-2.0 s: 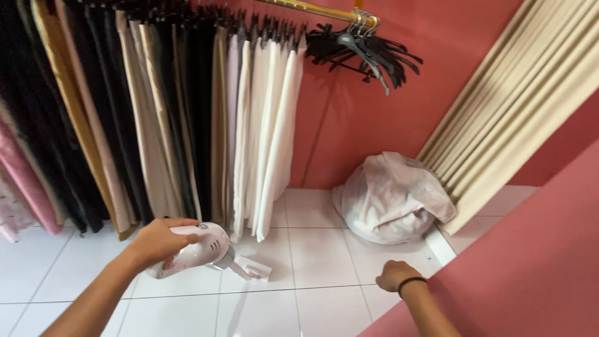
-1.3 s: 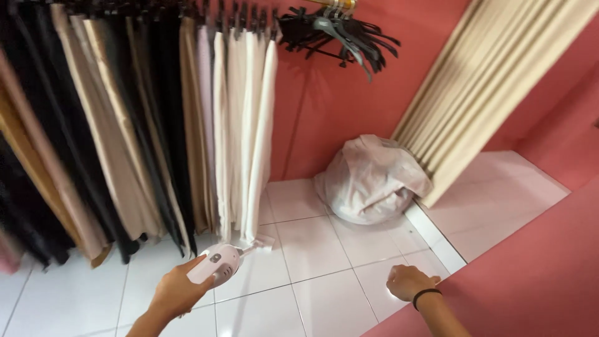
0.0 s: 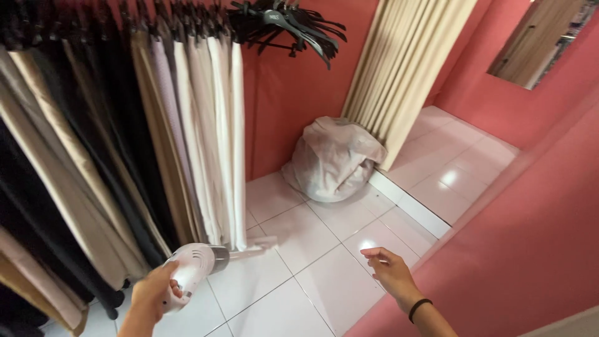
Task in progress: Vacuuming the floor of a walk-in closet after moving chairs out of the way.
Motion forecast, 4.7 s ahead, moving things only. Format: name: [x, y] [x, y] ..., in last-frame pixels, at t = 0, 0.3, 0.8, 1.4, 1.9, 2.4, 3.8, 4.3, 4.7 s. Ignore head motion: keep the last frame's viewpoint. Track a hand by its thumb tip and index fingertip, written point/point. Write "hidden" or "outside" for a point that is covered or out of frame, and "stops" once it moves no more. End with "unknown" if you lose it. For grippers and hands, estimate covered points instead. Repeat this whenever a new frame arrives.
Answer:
white stick vacuum cleaner: [197, 260] [206, 262] [232, 284] [177, 314] [167, 323] [221, 290] [193, 295] [257, 290] [264, 290]
left hand: [173, 262]/[176, 270] [183, 255]/[185, 257] [218, 299]/[212, 279] [162, 312]/[159, 305] [138, 323]/[129, 327] [224, 312]/[206, 292] [214, 302]/[187, 306] [273, 323]/[268, 308] outside/[148, 334]
right hand: [371, 257]/[361, 255] [367, 256]/[356, 253] [351, 251]/[342, 248] [332, 250]/[322, 250] [353, 241]/[346, 237] [334, 240]/[327, 238] [317, 268]/[311, 268] [270, 296]/[271, 280] [281, 284]/[283, 282]

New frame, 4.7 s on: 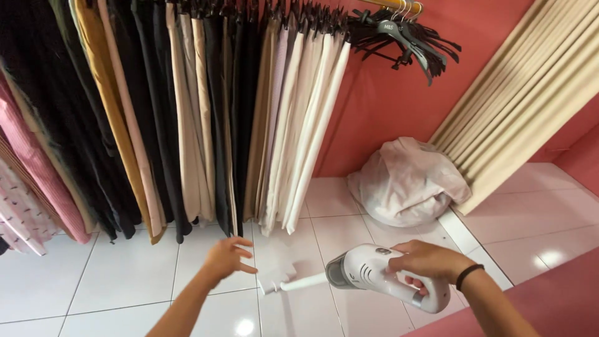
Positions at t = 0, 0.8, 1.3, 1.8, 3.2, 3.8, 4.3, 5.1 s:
white stick vacuum cleaner: [367, 267] [290, 252] [351, 254] [361, 259] [421, 219] [406, 220] [388, 249] [412, 262]
left hand: [253, 270]/[252, 249] [188, 281]/[206, 268] [217, 266]/[235, 258] [263, 253]/[279, 251] [325, 183]/[333, 188] [359, 182]/[365, 190] [372, 197]/[379, 204] [371, 226]/[375, 235]
right hand: [389, 269]/[385, 269] [291, 273]/[303, 250] [370, 259]/[364, 240] [380, 253]/[379, 243] [447, 219]/[440, 217] [417, 222]/[418, 225] [369, 257]/[376, 253] [420, 266]/[416, 271]

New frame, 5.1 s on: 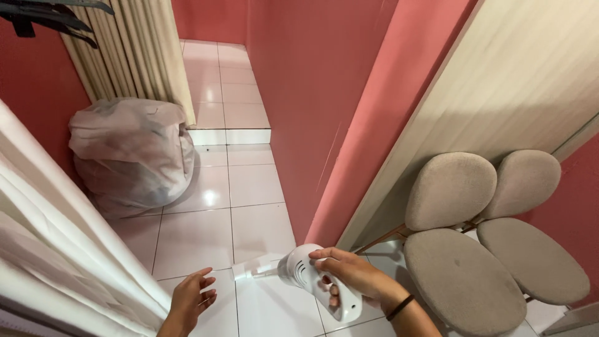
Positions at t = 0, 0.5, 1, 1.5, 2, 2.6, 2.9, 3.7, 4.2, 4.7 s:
white stick vacuum cleaner: [305, 267] [269, 264] [262, 259] [288, 270] [315, 272] [367, 269] [349, 276] [429, 299] [372, 278] [310, 257]
left hand: [201, 280]/[211, 271] [211, 270]/[219, 267] [220, 273]/[225, 276] [224, 283]/[231, 281] [236, 271]/[242, 270] [246, 254]/[253, 254] [249, 258]/[255, 261] [255, 260]/[261, 257] [245, 250]/[252, 248] [231, 242]/[238, 243]
right hand: [319, 265]/[310, 261] [271, 278]/[267, 265] [263, 280]/[260, 269] [286, 289]/[284, 280] [318, 290]/[315, 281] [384, 277]/[374, 264] [357, 292]/[357, 268] [457, 293]/[445, 277] [388, 280]/[380, 262] [311, 264]/[310, 247]

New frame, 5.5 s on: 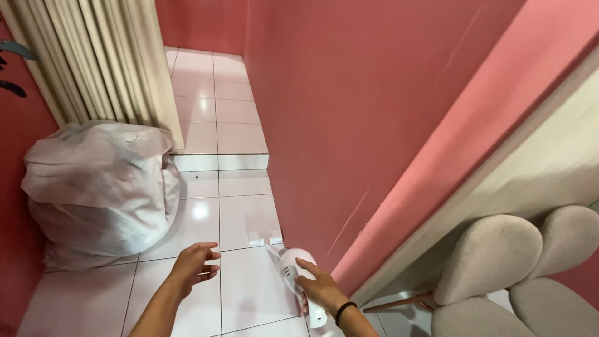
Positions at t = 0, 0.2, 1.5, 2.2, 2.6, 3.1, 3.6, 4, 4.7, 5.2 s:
white stick vacuum cleaner: [297, 268] [292, 255] [286, 184] [314, 178] [328, 189] [329, 183] [321, 176] [315, 170] [315, 182] [325, 205]
left hand: [207, 252]/[217, 246] [201, 247]/[210, 241] [221, 202]/[223, 199] [234, 207]/[239, 206] [231, 205]/[238, 205] [232, 207]/[238, 205] [234, 208]/[238, 208] [245, 203]/[248, 203] [235, 202]/[240, 203] [222, 224]/[227, 221]
right hand: [298, 279]/[296, 260] [293, 268]/[293, 249] [284, 197]/[287, 184] [323, 175]/[324, 169] [340, 179]/[334, 179] [339, 176]/[336, 184] [329, 179]/[324, 175] [321, 174]/[320, 165] [322, 181]/[321, 184] [340, 202]/[328, 198]

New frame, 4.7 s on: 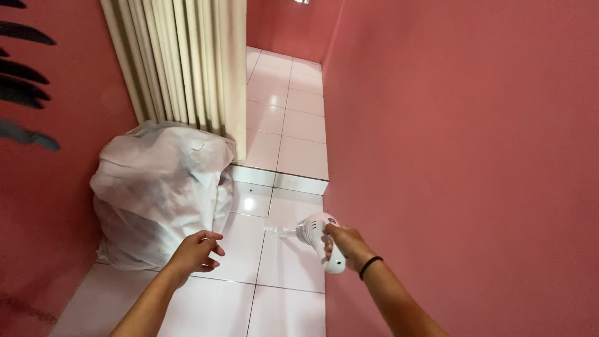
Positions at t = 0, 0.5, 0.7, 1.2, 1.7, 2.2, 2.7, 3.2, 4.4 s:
white stick vacuum cleaner: [317, 230] [313, 277] [302, 266] [253, 241] [224, 227] [266, 219] [270, 242] [301, 311] outside
left hand: [214, 241]/[222, 240] [190, 268]/[201, 263] [189, 273]/[199, 267] [181, 260]/[192, 254] [181, 244]/[188, 245] [171, 236]/[179, 236] [173, 251]/[182, 249] [129, 304]/[143, 296] outside
right hand: [326, 231]/[325, 233] [333, 279]/[322, 264] [321, 267]/[314, 248] [253, 241]/[254, 235] [217, 239]/[218, 243] [276, 232]/[280, 207] [279, 258]/[286, 233] [350, 324]/[315, 285] outside/[167, 296]

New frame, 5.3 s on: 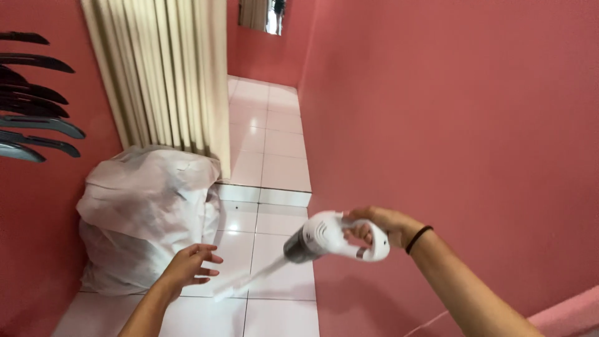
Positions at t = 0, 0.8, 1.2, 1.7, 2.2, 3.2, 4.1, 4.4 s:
white stick vacuum cleaner: [324, 233] [306, 164] [320, 164] [319, 177] [315, 171] [292, 196] [295, 196] [290, 191]
left hand: [206, 252]/[214, 249] [217, 208]/[224, 210] [240, 206]/[246, 208] [297, 186]/[301, 192] [323, 178]/[306, 180] [292, 202]/[282, 201] [298, 204]/[294, 210] [289, 197]/[291, 203]
right hand: [347, 217]/[344, 228] [315, 157]/[316, 168] [328, 162]/[327, 172] [324, 174]/[321, 182] [324, 162]/[310, 166] [343, 180]/[337, 186] [349, 187]/[343, 193] [337, 190]/[329, 198]

